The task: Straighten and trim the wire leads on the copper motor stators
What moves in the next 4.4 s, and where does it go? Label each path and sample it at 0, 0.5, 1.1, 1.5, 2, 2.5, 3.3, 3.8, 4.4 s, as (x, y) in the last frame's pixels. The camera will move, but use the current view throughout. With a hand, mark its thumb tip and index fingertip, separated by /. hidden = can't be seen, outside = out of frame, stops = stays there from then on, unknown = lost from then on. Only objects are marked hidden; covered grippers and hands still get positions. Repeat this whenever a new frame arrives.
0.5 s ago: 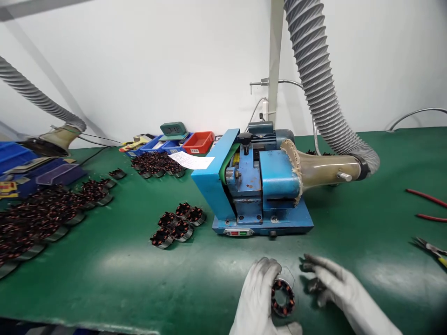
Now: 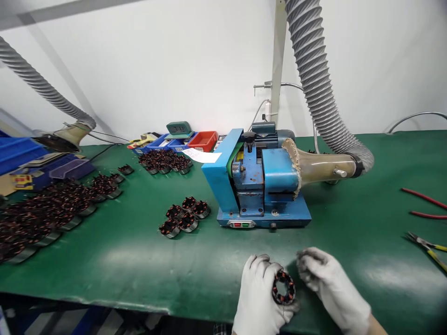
left hand: (291, 299)/(284, 270) (283, 310)/(275, 266) (277, 299)/(283, 272) (276, 296)/(280, 270) (275, 301)/(278, 272) (274, 301)/(270, 257) (296, 305)/(281, 246) (285, 290)/(295, 286) (286, 288)/(295, 291)

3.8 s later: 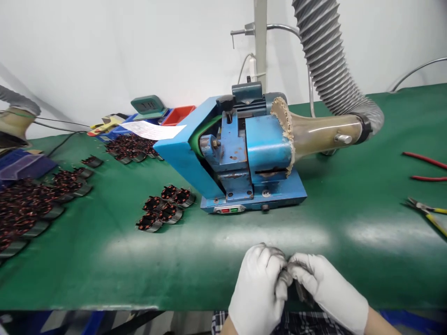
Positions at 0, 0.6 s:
right hand: (288, 265)/(295, 281) (308, 256)/(302, 260)

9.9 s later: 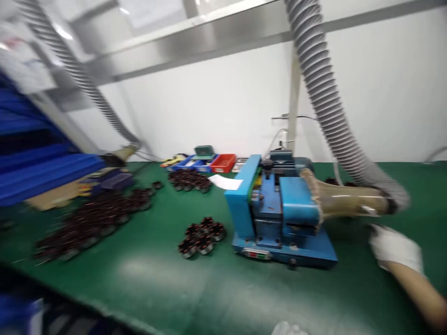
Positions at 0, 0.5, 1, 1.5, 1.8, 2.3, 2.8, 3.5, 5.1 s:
copper-wound motor stator: (204, 245) (204, 245) (275, 310) outside outside outside outside (298, 333) outside

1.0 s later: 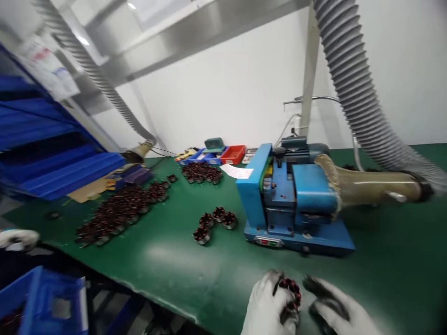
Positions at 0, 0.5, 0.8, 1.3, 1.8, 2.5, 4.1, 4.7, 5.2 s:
copper-wound motor stator: (290, 295) (316, 325) (318, 331) (315, 334) (316, 325) (314, 318) (316, 323) (324, 328) (323, 327)
left hand: (285, 313)/(290, 298) outside/(307, 280) outside/(312, 285) outside/(300, 284) outside/(300, 280) outside/(296, 279) (317, 334)/(314, 284) outside/(323, 276) outside/(333, 321)
right hand: (317, 312)/(306, 284) (325, 322)/(328, 314) (347, 307)/(346, 308) (314, 310)/(300, 295) (313, 295)/(314, 299) (326, 308)/(317, 283) (338, 317)/(316, 302) outside/(310, 288) (331, 315)/outside

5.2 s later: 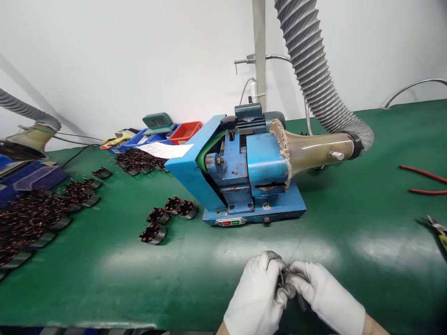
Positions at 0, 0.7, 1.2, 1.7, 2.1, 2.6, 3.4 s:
copper-wound motor stator: (282, 280) (286, 281) (286, 282) (271, 281) (272, 290) (279, 287) (288, 320)
left hand: (275, 294)/(288, 277) (279, 284)/(288, 287) (279, 282)/(289, 283) (273, 295)/(269, 261) (275, 291)/(273, 277) (285, 312)/(291, 295) (301, 324)/(302, 314)
right hand: (286, 273)/(290, 289) (301, 268)/(297, 273) (298, 278)/(288, 279) (295, 274)/(281, 271) (304, 273)/(293, 280) (311, 282)/(301, 286) (309, 278)/(300, 284)

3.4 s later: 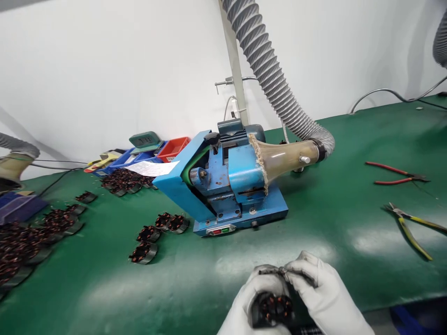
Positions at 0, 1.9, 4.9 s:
copper-wound motor stator: (272, 310) (290, 294) hidden
yellow-handled wire cutters: (408, 223) (324, 306) hidden
left hand: (285, 312)/(284, 301) (288, 283)/(298, 287) (315, 272)/(313, 268)
right hand: (289, 269)/(282, 276) (326, 325)/(314, 308) unknown

